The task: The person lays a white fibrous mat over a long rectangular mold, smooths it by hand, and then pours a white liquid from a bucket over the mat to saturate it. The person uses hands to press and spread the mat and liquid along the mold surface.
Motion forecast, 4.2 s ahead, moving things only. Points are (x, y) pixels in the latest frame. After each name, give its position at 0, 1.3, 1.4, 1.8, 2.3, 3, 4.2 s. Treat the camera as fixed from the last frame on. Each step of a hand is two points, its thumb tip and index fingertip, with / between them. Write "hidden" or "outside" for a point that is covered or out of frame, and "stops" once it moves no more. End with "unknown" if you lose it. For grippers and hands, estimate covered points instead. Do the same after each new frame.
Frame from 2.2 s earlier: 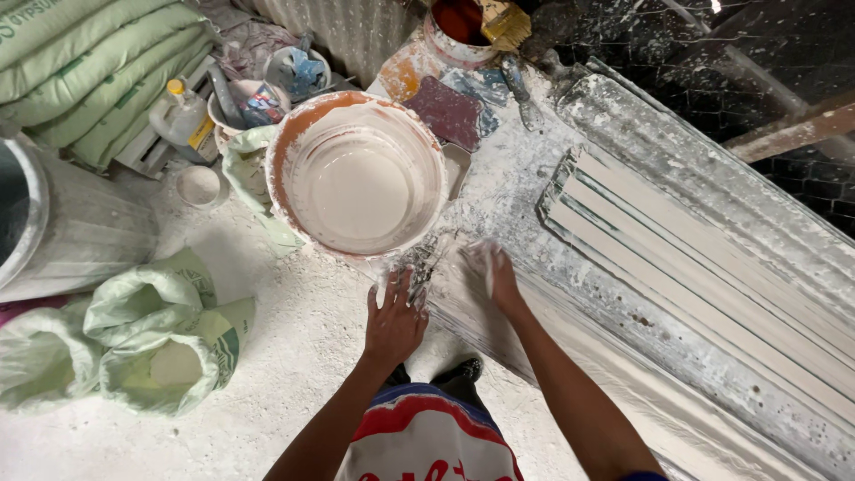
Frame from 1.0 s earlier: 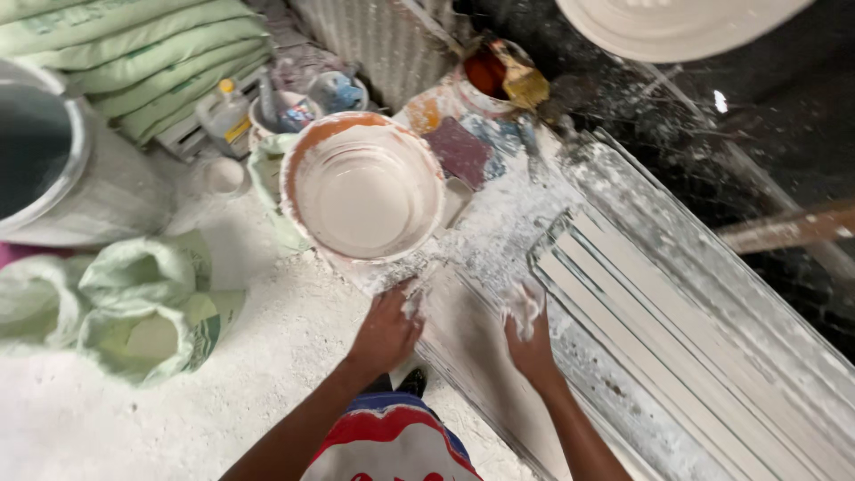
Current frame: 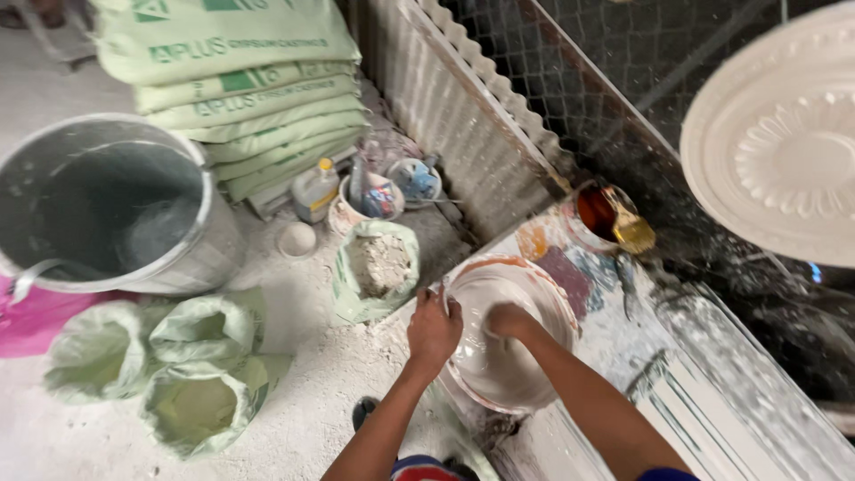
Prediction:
left hand: (454, 301)/(441, 283) (445, 298)/(433, 285) (446, 299)/(433, 286) (447, 299)/(433, 287) (444, 297)/(434, 285) (437, 295)/(427, 288) (444, 300)/(436, 290)
right hand: (488, 328)/(497, 332) (454, 345)/(459, 348) (470, 361)/(473, 361) (448, 338)/(448, 331) (510, 315)/(516, 313) (458, 339)/(460, 342) (497, 344)/(498, 346)

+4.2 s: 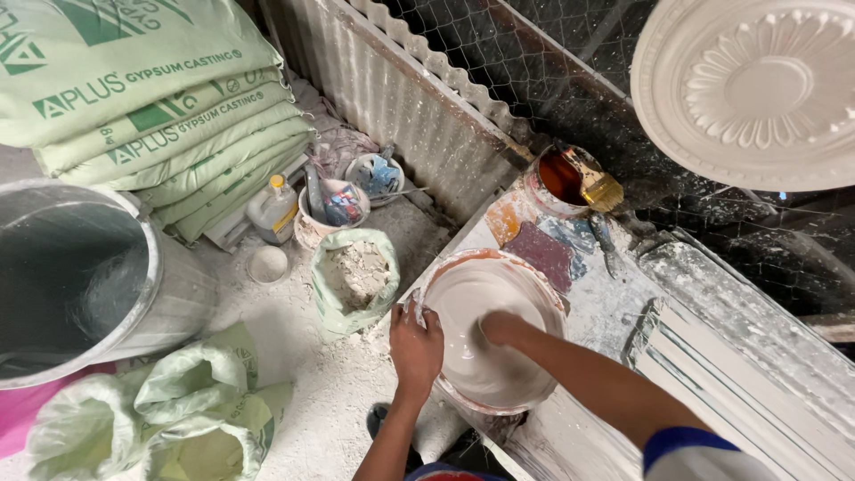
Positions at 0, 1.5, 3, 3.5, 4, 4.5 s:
orange plaster-coated bucket: (490, 330) (485, 326) (467, 317) (457, 312) (465, 332) (485, 345)
left hand: (426, 313)/(417, 302) (423, 311)/(412, 298) (406, 306)/(399, 287) (412, 279)/(389, 270) (428, 320)/(403, 312) (462, 348)/(451, 339)
right hand: (489, 334)/(491, 335) (462, 333)/(465, 330) (511, 314)/(509, 305) (517, 313)/(521, 318) (513, 323)/(510, 323) (522, 333)/(521, 338)

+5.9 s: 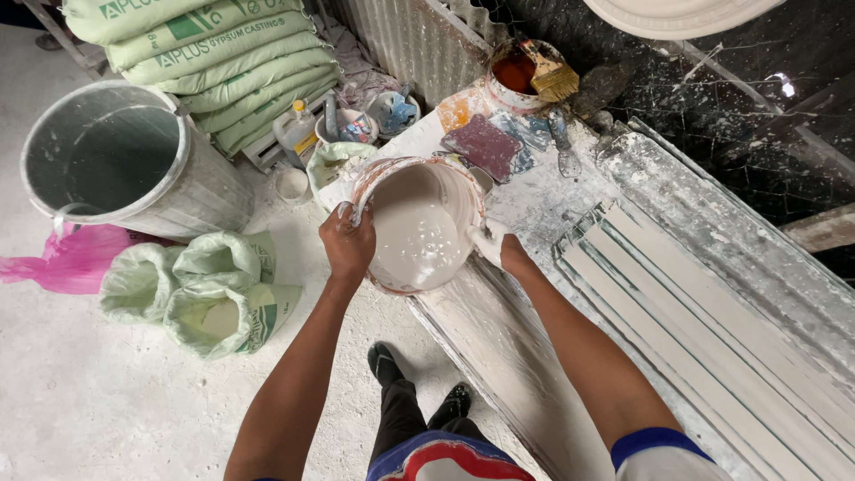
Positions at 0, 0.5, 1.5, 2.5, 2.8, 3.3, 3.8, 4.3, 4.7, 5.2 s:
orange plaster-coated bucket: (417, 224) (423, 226) (461, 267) (649, 427) outside outside outside outside outside outside
left hand: (367, 206)/(365, 206) (373, 212)/(373, 209) (423, 267)/(422, 262) (657, 473)/(659, 472) outside outside outside outside outside outside
right hand: (470, 230)/(471, 232) (474, 232)/(480, 237) (511, 272)/(515, 281) (679, 414)/(672, 414) outside outside outside outside outside outside

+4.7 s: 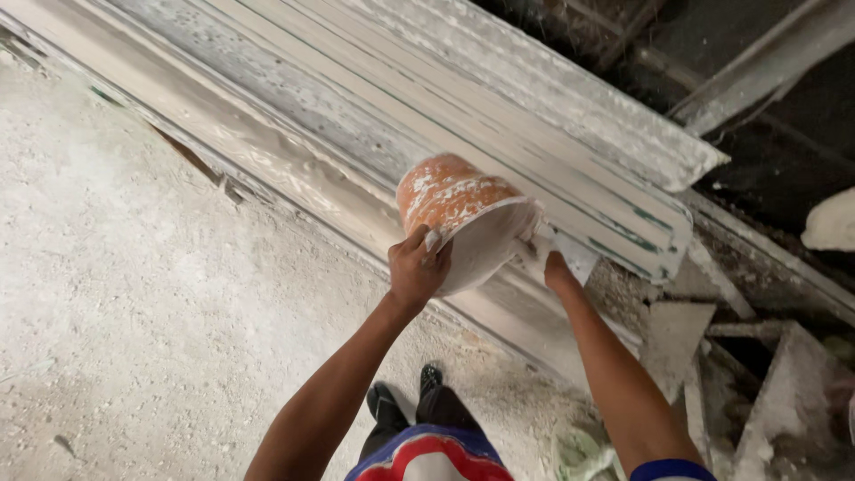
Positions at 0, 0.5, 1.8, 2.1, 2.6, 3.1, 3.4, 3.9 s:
orange plaster-coated bucket: (468, 223) (539, 259) (520, 260) (433, 234) (288, 131) (140, 69) (40, 53) outside
left hand: (451, 240)/(444, 238) (533, 280)/(535, 275) (525, 289)/(524, 284) (395, 240)/(388, 238) (223, 132)/(217, 124) (45, 78)/(68, 95) outside outside
right hand: (513, 245)/(517, 250) (563, 287)/(565, 294) (548, 272)/(548, 277) (489, 225)/(489, 233) (406, 151)/(388, 170) (285, 58)/(274, 76) (232, 46)/(227, 66) (155, 7)/(163, 33)

